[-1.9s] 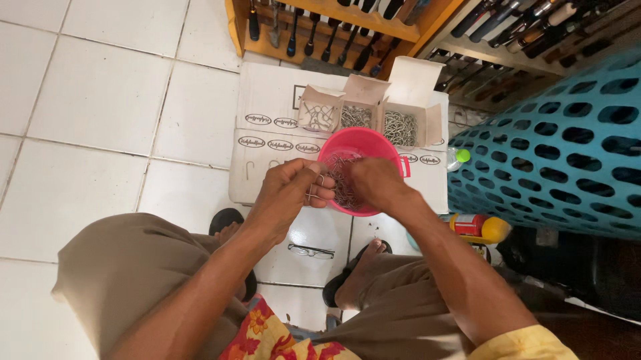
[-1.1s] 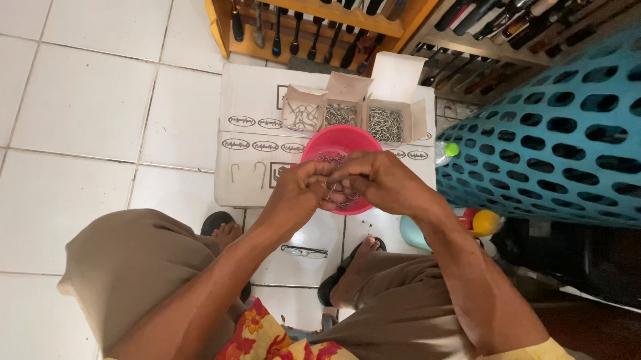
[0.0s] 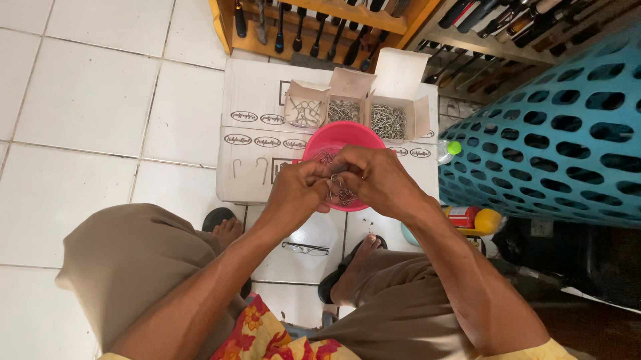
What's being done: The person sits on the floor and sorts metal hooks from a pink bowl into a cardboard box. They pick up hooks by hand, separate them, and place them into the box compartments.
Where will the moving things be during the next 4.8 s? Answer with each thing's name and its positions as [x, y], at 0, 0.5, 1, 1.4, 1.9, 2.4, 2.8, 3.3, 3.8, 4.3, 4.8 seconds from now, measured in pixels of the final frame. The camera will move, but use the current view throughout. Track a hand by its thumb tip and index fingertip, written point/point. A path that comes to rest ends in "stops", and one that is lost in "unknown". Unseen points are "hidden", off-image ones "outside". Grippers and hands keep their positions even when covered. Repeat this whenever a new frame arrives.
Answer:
metal hook: [330, 186] [324, 180] [318, 174] [313, 169] [304, 166] [307, 166] [300, 169] [310, 162] hidden hidden hidden
metal hook: [337, 183] [331, 182] [324, 177] [374, 108] hidden hidden hidden hidden hidden hidden hidden
metal hook: hidden hidden hidden hidden hidden hidden hidden [345, 169] [331, 181] [330, 177] [351, 150]
left hand: [329, 184]/[337, 175] [325, 183]/[333, 178] [318, 170]/[325, 171] [308, 163]/[316, 166] [298, 156]/[307, 159] [300, 155]/[309, 159] [296, 157]/[304, 158] [303, 159]/[313, 161] [320, 174]/[329, 170] stops
right hand: [342, 178]/[330, 171] [337, 180]/[324, 175] [335, 178]/[320, 173] [374, 113]/[377, 100] [369, 104]/[363, 96] [344, 166]/[337, 168] [332, 174]/[338, 175] [358, 164]/[343, 167] [349, 167]/[329, 169] [345, 169]/[329, 171] [378, 144]/[362, 135]

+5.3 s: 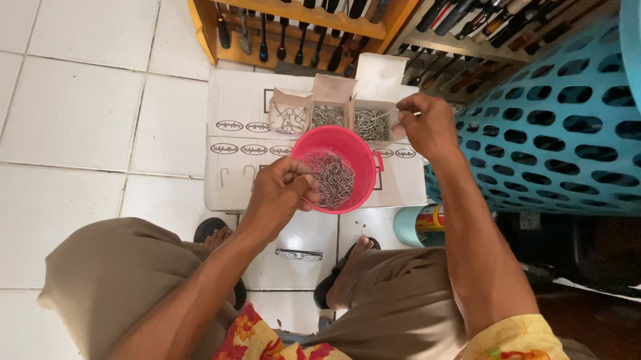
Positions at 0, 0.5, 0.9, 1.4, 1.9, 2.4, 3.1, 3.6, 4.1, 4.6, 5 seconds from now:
left hand: [309, 179]/[313, 175] [299, 169]/[303, 168] [301, 176]/[306, 174] [302, 174]/[305, 172] [301, 170]/[305, 169] [317, 172]/[321, 165] [324, 164]/[324, 167] [329, 168]/[327, 157] [325, 164]/[329, 157] [320, 157]/[325, 154] [307, 159]/[315, 144]
right hand: [401, 118]/[395, 109] [336, 184]/[325, 169] [328, 196]/[324, 171] [332, 159]/[329, 161] [338, 149]/[332, 149] [338, 146]/[336, 146] [336, 166]/[329, 166] [340, 167]/[335, 164] [338, 166]/[333, 164] [340, 162]/[335, 157] [331, 168]/[329, 162]

